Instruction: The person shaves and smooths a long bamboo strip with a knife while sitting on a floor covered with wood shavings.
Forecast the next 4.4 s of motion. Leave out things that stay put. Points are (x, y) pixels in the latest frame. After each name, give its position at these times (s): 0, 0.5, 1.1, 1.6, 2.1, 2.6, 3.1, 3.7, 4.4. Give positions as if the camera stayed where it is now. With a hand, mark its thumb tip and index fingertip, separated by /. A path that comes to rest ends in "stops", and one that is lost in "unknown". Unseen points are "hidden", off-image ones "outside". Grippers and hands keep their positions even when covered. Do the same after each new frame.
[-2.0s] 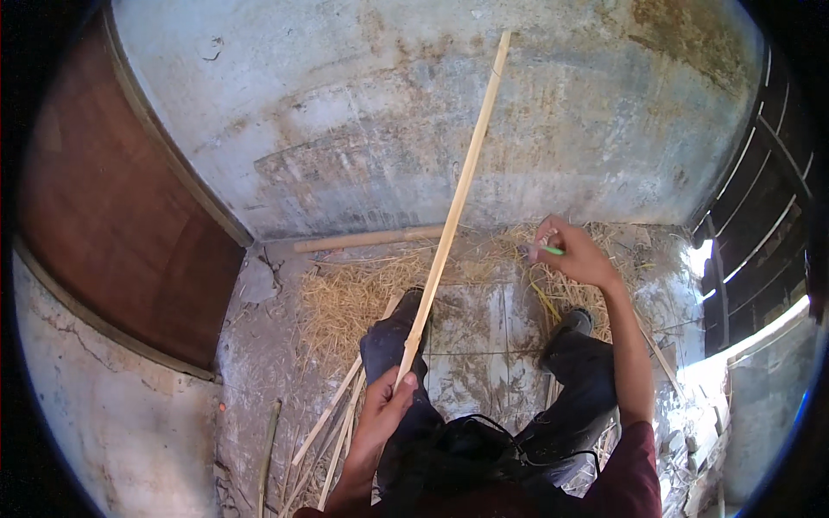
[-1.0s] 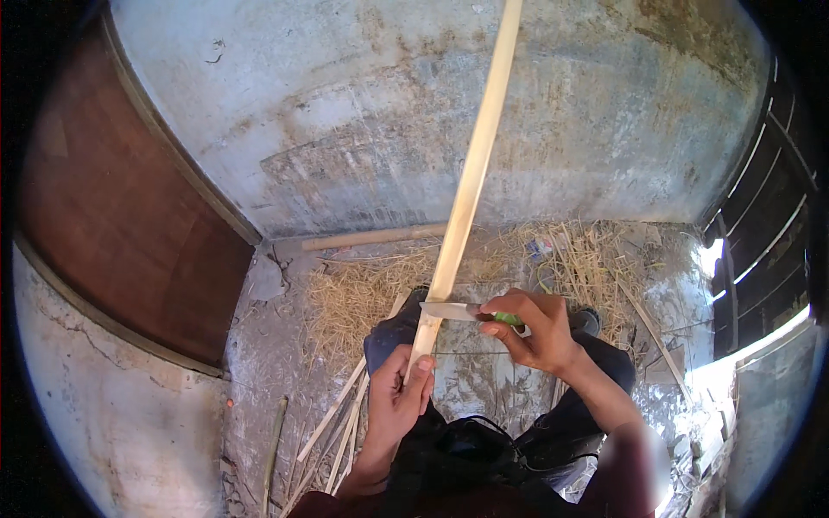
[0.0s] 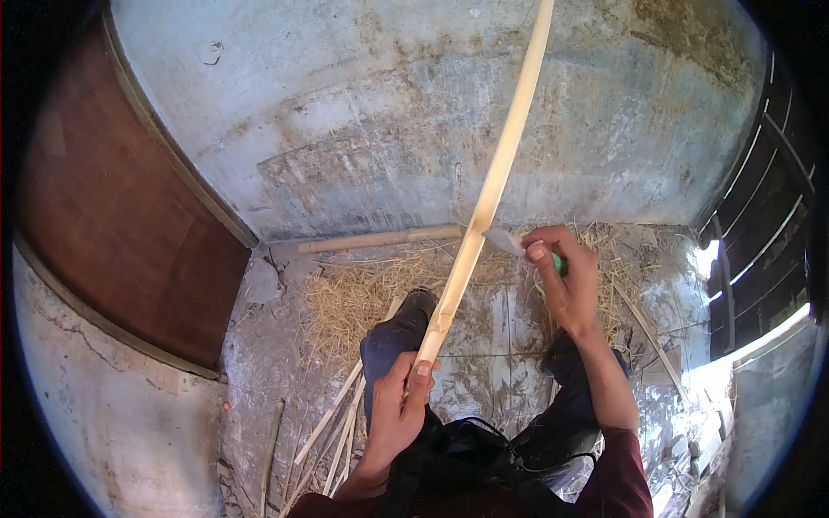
long pale bamboo strip: (488, 205) (509, 205) (508, 207) (507, 208) (506, 207) (487, 210) (515, 207) (498, 206) (497, 209)
green-handled knife: (526, 251) (522, 232) (517, 243) (515, 253) (511, 263) (492, 286) (516, 243) (481, 296) (482, 290)
left hand: (424, 364)/(434, 369) (437, 373)/(441, 373) (440, 372)/(444, 378) (440, 373)/(444, 380) (439, 371)/(444, 380) (429, 364)/(434, 371) (442, 369)/(443, 375) (436, 366)/(440, 372) (434, 366)/(438, 373)
right hand: (534, 242)/(531, 240) (531, 226)/(531, 239) (524, 237)/(525, 250) (519, 249)/(524, 263) (515, 258)/(522, 273) (493, 282)/(505, 295) (520, 241)/(523, 254) (493, 285)/(503, 294) (484, 287)/(497, 299)

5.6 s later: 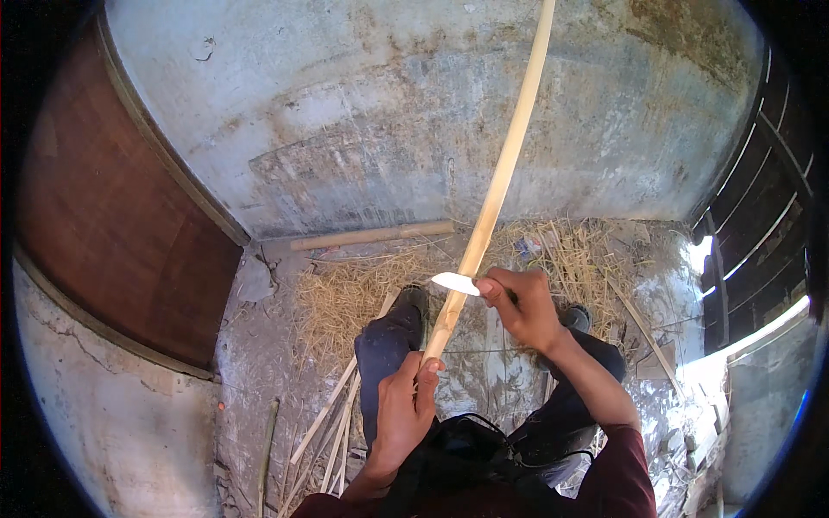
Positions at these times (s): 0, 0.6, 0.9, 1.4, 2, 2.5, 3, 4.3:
long pale bamboo strip: (494, 202) (486, 204) (446, 208) stops
green-handled knife: (478, 289) (468, 311) (472, 309) (473, 312) (473, 308) (471, 307) (472, 306) (478, 303)
left hand: (434, 360)/(436, 368) (430, 358)/(440, 370) (411, 359)/(420, 368) (409, 355)/(420, 370) stops
right hand: (479, 284)/(489, 298) (476, 327)/(479, 309) (481, 324)/(488, 309) (485, 301)/(486, 313) (485, 298)/(486, 313) (485, 298)/(489, 311) (487, 299)/(492, 311) (494, 295)/(500, 296)

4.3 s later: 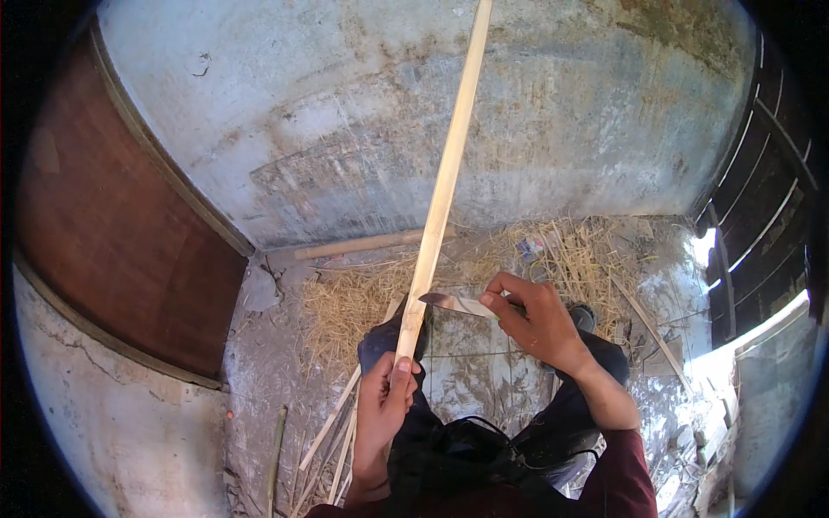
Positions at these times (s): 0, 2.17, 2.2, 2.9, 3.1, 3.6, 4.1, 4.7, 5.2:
long pale bamboo strip: (439, 210) (345, 226) (336, 222) (292, 220) (293, 220) (285, 218) (278, 218) stops
green-handled knife: (474, 307) (521, 356) (520, 355) (513, 358) (512, 361) (511, 367) stops
left hand: (405, 359)/(417, 373) (367, 423)/(384, 429) (365, 425)/(382, 431) (352, 428)/(370, 436) (354, 430)/(370, 437) stops
right hand: (489, 299)/(496, 300) (530, 336)/(550, 331) (528, 341)/(550, 334) (513, 352)/(538, 337) (515, 352)/(536, 338) (513, 361)/(538, 345) (510, 366)/(537, 346) stops

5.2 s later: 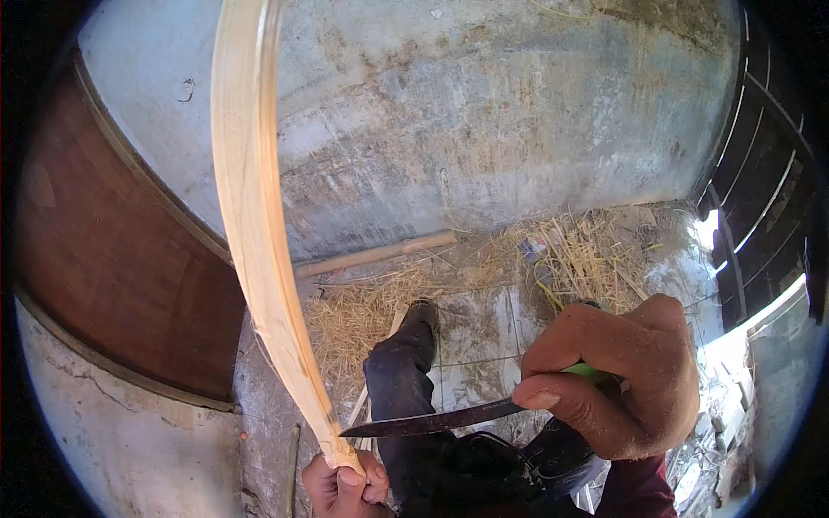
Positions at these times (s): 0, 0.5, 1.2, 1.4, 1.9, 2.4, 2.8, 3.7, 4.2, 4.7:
long pale bamboo strip: (258, 246) (405, 219) (444, 218) (437, 224) (440, 224) (446, 227) (441, 228) (445, 233) (445, 233) (438, 235)
green-handled knife: (501, 408) (489, 324) (477, 328) (474, 329) (486, 311) (486, 310) (484, 305) (503, 271) (505, 255) (503, 243)
left hand: (349, 463)/(369, 469) (382, 409)/(401, 421) (407, 393)/(413, 396) (406, 393)/(412, 396) (407, 395)/(415, 405) (410, 401)/(417, 413) (407, 402)/(415, 414) (408, 410)/(415, 422) (406, 413)/(414, 423) (403, 418)/(409, 435)
right hand: (497, 406)/(530, 376) (499, 333)/(517, 317) (488, 339)/(489, 328) (486, 338)/(488, 330) (500, 321)/(503, 312) (495, 320)/(502, 311) (494, 315)/(500, 308) (508, 281)/(515, 273) (508, 266)/(514, 257) (507, 253)/(513, 246)

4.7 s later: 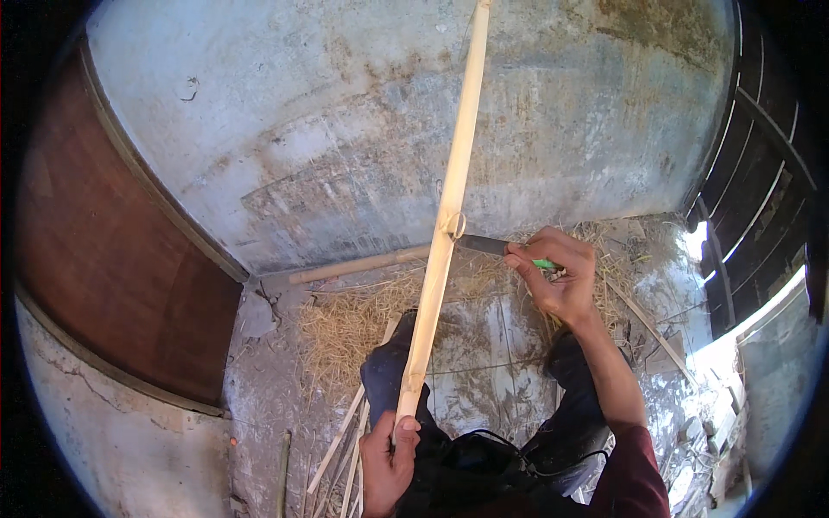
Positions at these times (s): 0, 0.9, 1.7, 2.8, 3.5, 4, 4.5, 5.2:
long pale bamboo strip: (443, 241) (445, 226) (449, 225) (470, 273) (456, 274) (456, 279) (447, 281) (445, 279)
green-handled knife: (506, 249) (518, 154) (530, 52) (497, 278) (568, 240) (497, 262) (483, 326) (465, 305)
left hand: (408, 416)/(413, 434) (405, 436)/(412, 447) (402, 440)/(410, 447) (448, 383)/(450, 404) (443, 391)/(447, 402) (446, 398)/(447, 409) (443, 397)/(443, 411) (438, 399)/(442, 412)
right hand: (510, 258)/(516, 252) (521, 162)/(526, 160) (537, 55)/(544, 63) (507, 293)/(506, 287) (559, 253)/(544, 248) (493, 290)/(496, 292) (496, 312)/(495, 306) (469, 324)/(486, 307)

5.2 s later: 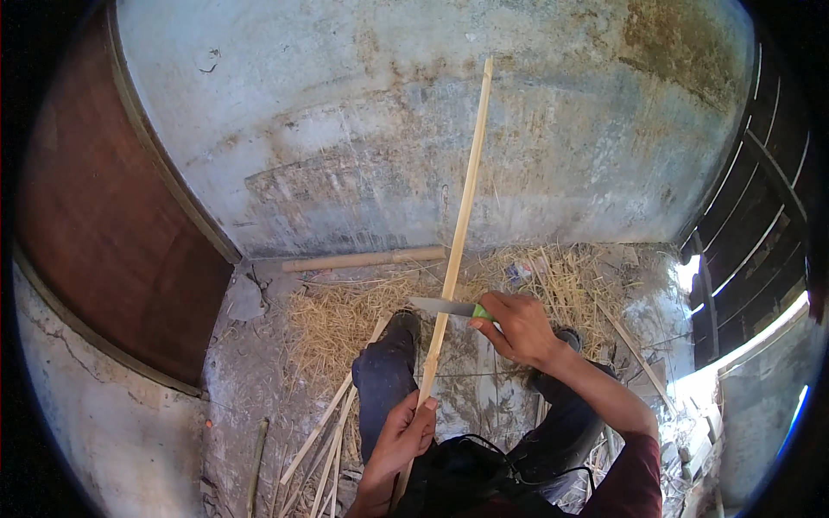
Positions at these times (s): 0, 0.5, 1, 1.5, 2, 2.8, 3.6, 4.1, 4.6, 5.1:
long pale bamboo strip: (449, 282) (441, 286) (454, 284) (463, 279) (460, 275) (448, 278) (480, 279) (465, 283) (470, 284) (464, 280)
green-handled knife: (468, 310) (464, 353) (480, 295) (474, 307) (493, 253) (463, 271) (534, 130) (525, 207) (474, 336) (469, 346)
left hand: (432, 400)/(435, 413) (431, 405)/(435, 414) (437, 411)/(437, 422) (441, 417)/(439, 431) (440, 418)/(437, 429) (432, 415)/(431, 426) (444, 425)/(447, 429) (436, 416)/(437, 432) (441, 419)/(444, 430) (441, 422)/(440, 429)
right hand: (470, 329)/(487, 313) (470, 358)/(487, 336) (476, 322)/(493, 311) (485, 306)/(497, 285) (494, 272)/(508, 256) (471, 279)/(488, 259) (539, 139)/(548, 140) (522, 215)/(531, 226) (472, 365)/(490, 343) (471, 361)/(493, 341)

